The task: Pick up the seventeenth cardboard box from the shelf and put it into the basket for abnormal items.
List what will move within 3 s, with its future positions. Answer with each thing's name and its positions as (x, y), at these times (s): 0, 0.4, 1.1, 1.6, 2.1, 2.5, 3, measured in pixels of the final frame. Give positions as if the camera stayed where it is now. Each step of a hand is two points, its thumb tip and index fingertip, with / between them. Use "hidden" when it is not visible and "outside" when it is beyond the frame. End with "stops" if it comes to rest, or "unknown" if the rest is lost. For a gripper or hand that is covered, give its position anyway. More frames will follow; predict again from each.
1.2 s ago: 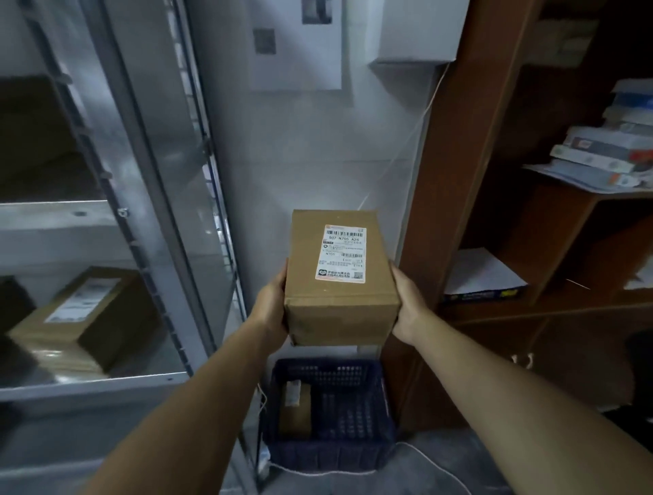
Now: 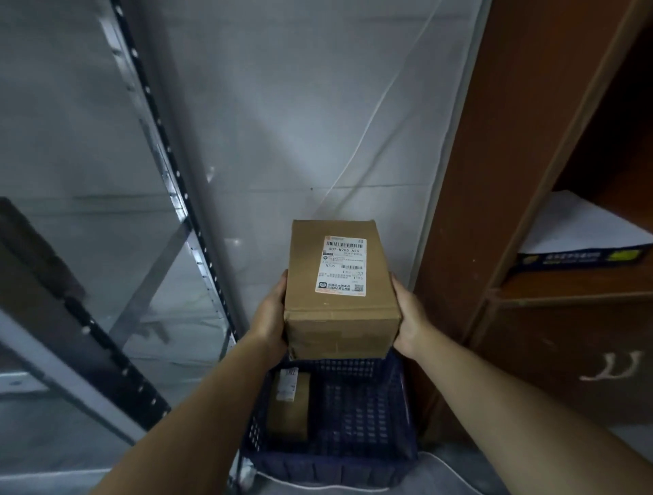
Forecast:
brown cardboard box with white shipping label: (340, 286) (326, 344) (342, 379) (340, 397) (336, 405) stops
left hand: (290, 271)/(316, 280) (289, 336)/(309, 342) (312, 369)/(325, 374) (312, 394)/(317, 396) (320, 393)/(317, 404) (321, 395)/(317, 405) (324, 398)/(322, 411)
right hand: (382, 270)/(362, 280) (359, 331)/(344, 336) (370, 370)/(362, 366) (365, 399)/(361, 390) (359, 401)/(355, 403) (351, 400)/(353, 404) (348, 401)/(351, 404)

